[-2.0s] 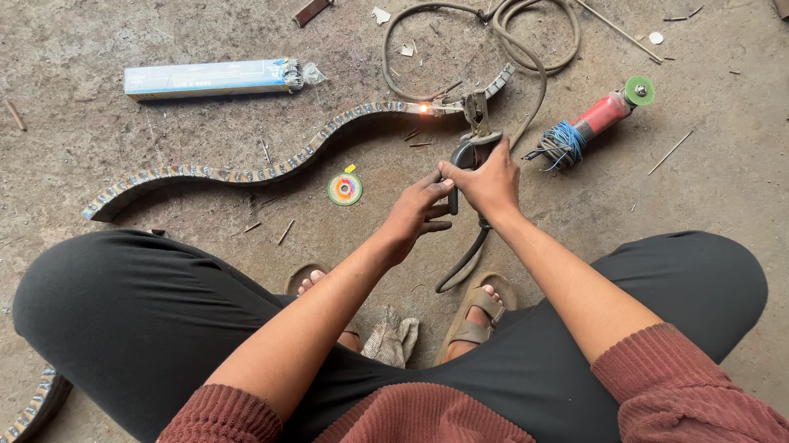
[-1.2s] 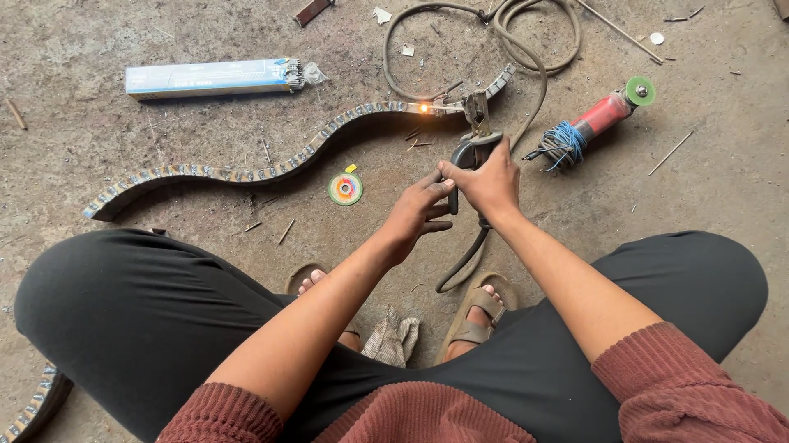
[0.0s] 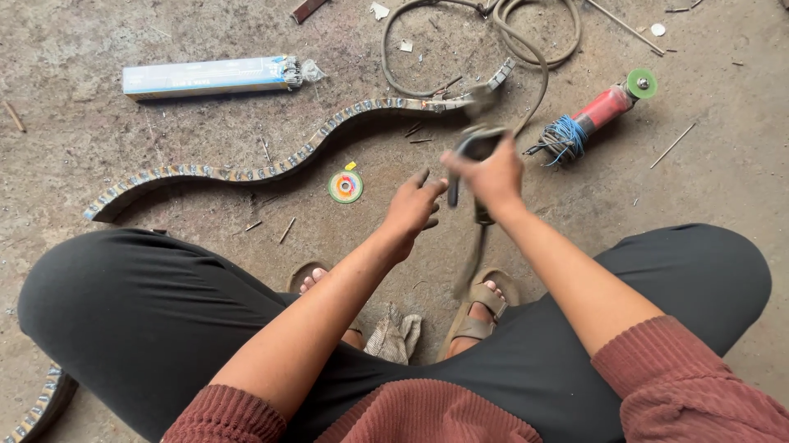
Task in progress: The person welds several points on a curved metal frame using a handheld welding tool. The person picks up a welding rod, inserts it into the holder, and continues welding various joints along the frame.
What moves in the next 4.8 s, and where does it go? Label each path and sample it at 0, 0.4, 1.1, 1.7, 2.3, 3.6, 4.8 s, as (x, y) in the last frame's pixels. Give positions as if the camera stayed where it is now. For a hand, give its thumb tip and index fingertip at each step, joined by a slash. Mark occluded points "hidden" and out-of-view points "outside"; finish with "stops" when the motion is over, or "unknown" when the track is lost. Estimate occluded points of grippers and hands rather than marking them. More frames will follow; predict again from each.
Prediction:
black welding electrode holder: (480, 145) (485, 144) (486, 143) (484, 143) (484, 144) (525, 127) (572, 123)
left hand: (444, 185)/(425, 170) (443, 177)/(430, 165) (455, 181)/(454, 160) (454, 179)/(452, 163) (453, 181)/(452, 162) (448, 210)/(433, 179) (422, 102)/(409, 54)
right hand: (446, 158)/(488, 137) (450, 159)/(489, 142) (454, 153)/(494, 134) (449, 157)/(493, 135) (451, 158)/(494, 135) (482, 126)/(525, 120) (540, 114)/(556, 119)

